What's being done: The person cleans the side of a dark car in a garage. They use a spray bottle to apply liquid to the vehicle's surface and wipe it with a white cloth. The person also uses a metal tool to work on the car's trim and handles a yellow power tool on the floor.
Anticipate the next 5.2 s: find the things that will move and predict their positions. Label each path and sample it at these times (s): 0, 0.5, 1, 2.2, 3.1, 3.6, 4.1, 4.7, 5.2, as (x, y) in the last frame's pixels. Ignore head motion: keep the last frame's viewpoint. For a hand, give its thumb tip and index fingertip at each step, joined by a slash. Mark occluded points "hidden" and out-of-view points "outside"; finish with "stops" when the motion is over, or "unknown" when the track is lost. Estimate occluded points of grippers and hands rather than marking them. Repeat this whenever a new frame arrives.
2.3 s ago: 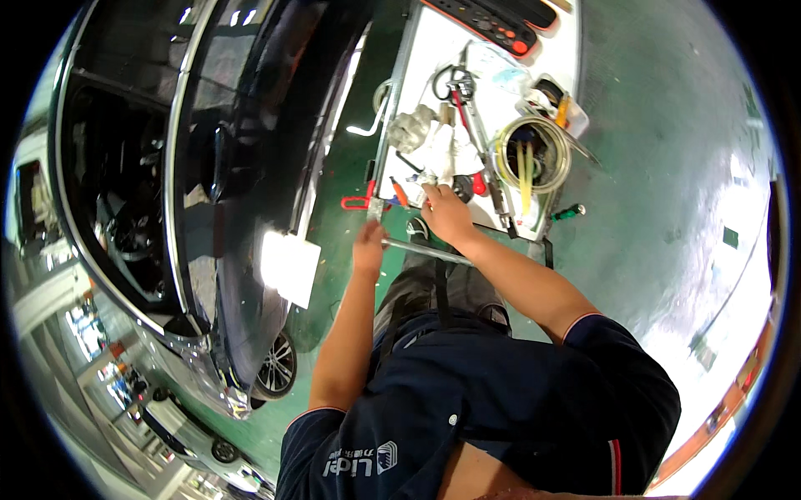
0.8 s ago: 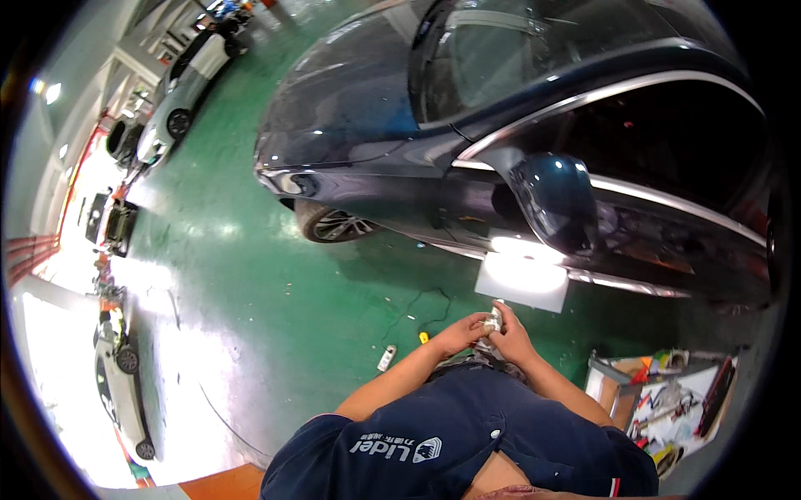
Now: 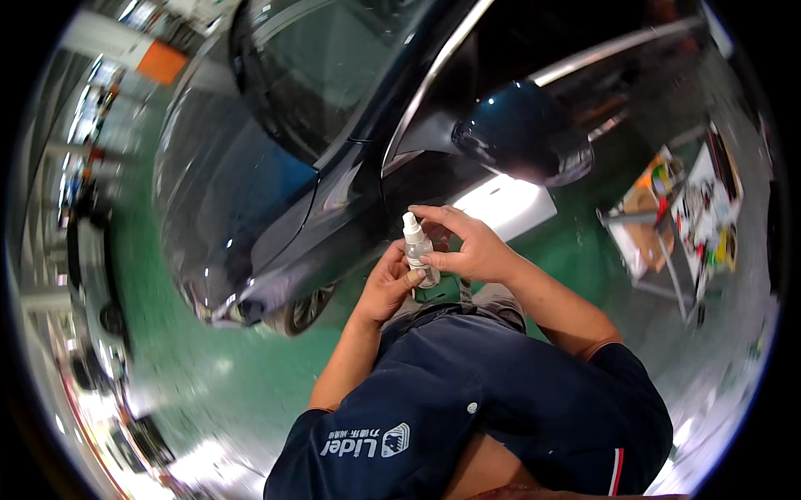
small clear spray bottle: (419, 254) (427, 267) (469, 221) (495, 191) (493, 197) (493, 199) (492, 200) stops
left hand: (421, 272)/(421, 242) (419, 283)/(416, 262) (438, 5)/outside outside outside (439, 1)/outside outside outside outside
right hand: (430, 260)/(415, 210) (420, 268)/(456, 246) (475, 214)/(488, 207) (487, 186)/(496, 185) (487, 188)/(498, 190) (486, 191)/(490, 192) (485, 193)/(486, 194) (479, 194)/(491, 196) (481, 200)/(483, 201)

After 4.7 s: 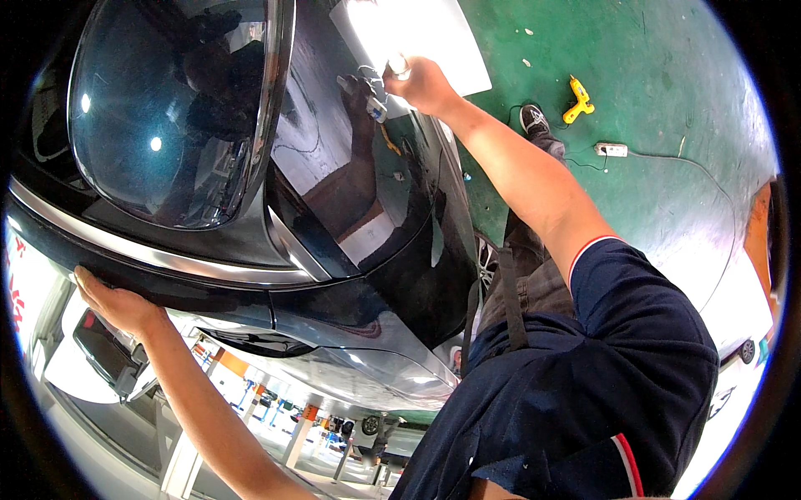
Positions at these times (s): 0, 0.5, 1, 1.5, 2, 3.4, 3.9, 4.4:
small clear spray bottle: (399, 69) (404, 71) (415, 76) (432, 113) (404, 116) (407, 120) (413, 112) (416, 121)
right hand: (384, 85)/(390, 63) (394, 83)/(396, 79) (406, 89)/(407, 79) (429, 129)/(427, 87) (404, 135)/(379, 82) (412, 141)/(384, 87) (409, 127)/(388, 76) (409, 132)/(386, 83)

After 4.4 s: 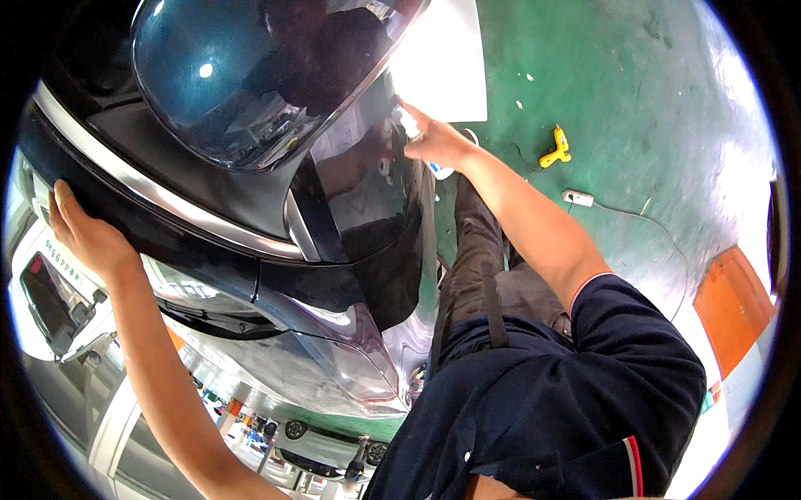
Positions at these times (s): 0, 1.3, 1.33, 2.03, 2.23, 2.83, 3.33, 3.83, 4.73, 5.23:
small clear spray bottle: (417, 135) (414, 127) (409, 114) (407, 117) (408, 116) (425, 160) (584, 115) (648, 45) hidden hidden
left hand: (63, 197)/(59, 190) (60, 194)/(55, 186) (60, 192)/(55, 184) (61, 197)/(57, 192) (62, 188)/(57, 187) (70, 194)/(61, 193) (82, 201)/(67, 201) (52, 173)/(52, 187) (41, 179)/(33, 197) unknown
right hand: (409, 144)/(398, 95) (409, 137)/(399, 91) (409, 130)/(401, 86) (404, 136)/(394, 82) (400, 133)/(394, 77) (407, 174)/(395, 125) (568, 100)/(578, 89) (636, 31)/(644, 42) unknown

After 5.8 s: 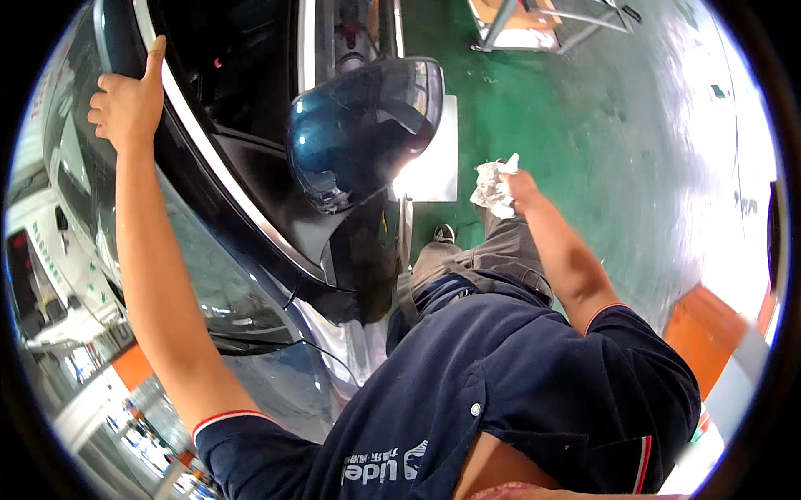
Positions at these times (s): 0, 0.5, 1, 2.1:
white cloth: (494, 185) (392, 193) (392, 167) (396, 194)
left hand: (165, 46)/(99, 85) (132, 58)/(82, 89) (124, 42)/(121, 31) (101, 75)/(119, 44)
right hand: (499, 174)/(494, 173) (392, 207)/(393, 200) (389, 170)/(386, 175) (386, 197)/(391, 186)

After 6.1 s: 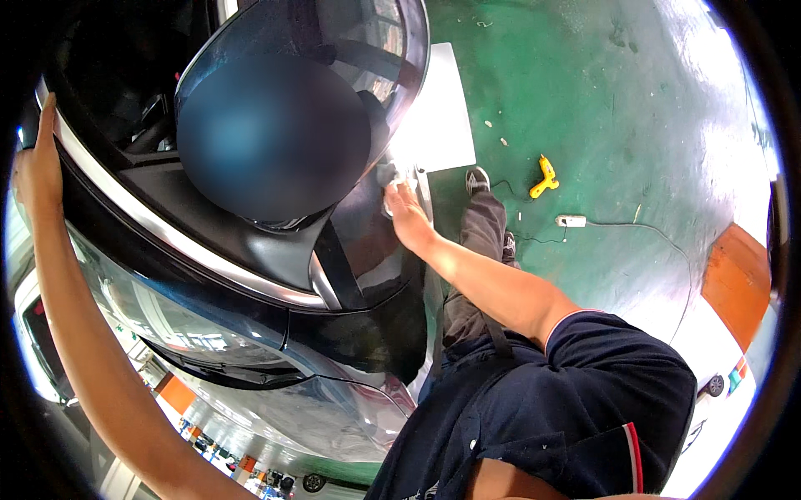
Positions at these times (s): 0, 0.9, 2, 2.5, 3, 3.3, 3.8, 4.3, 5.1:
white cloth: (396, 175) (580, 68) hidden hidden hidden hidden hidden hidden hidden
wooden-handled hammer with red tip: hidden outside outside hidden hidden hidden (599, 133) (566, 306) (536, 290)
orange and black tap-down punch: hidden outside outside outside hidden hidden (578, 134) (518, 285) (435, 79)
left hand: (51, 107)/(24, 172) (60, 117)/(29, 157) (63, 199)/(58, 244) (55, 162)/(42, 190) (80, 158)/(69, 188) (52, 178)/(43, 218) unknown
right hand: (390, 188)/(396, 173) (581, 56)/(580, 62) outside outside unknown

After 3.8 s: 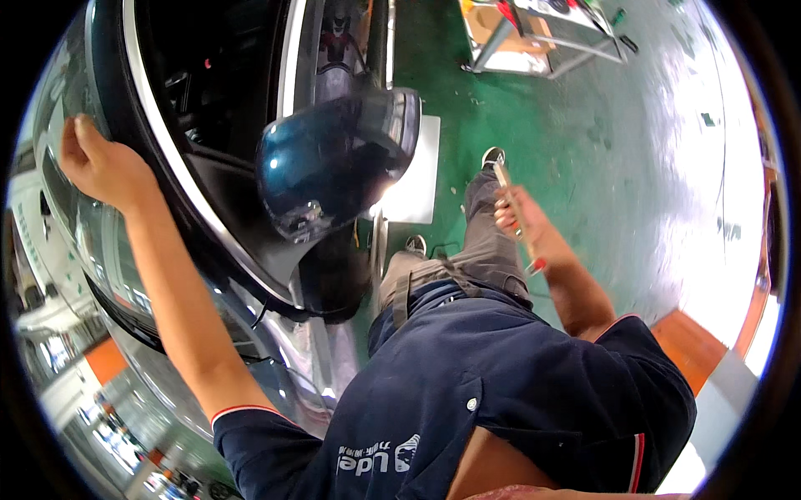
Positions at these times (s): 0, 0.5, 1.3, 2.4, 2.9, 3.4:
wooden-handled hammer with red tip: (516, 215) (463, 333) (452, 330) (402, 269) hidden hidden
orange and black tap-down punch: (507, 212) (435, 321) (405, 150) (382, 158) stops
left hand: (80, 120)/(77, 117) (435, 296)/(451, 305) (400, 163)/(401, 154) (391, 163)/(395, 156) stops
right hand: (504, 195)/(500, 197) (441, 303)/(428, 289) (450, 334)/(447, 336) (400, 250)/(400, 244) (406, 249)/(404, 243) (421, 241)/(423, 232)

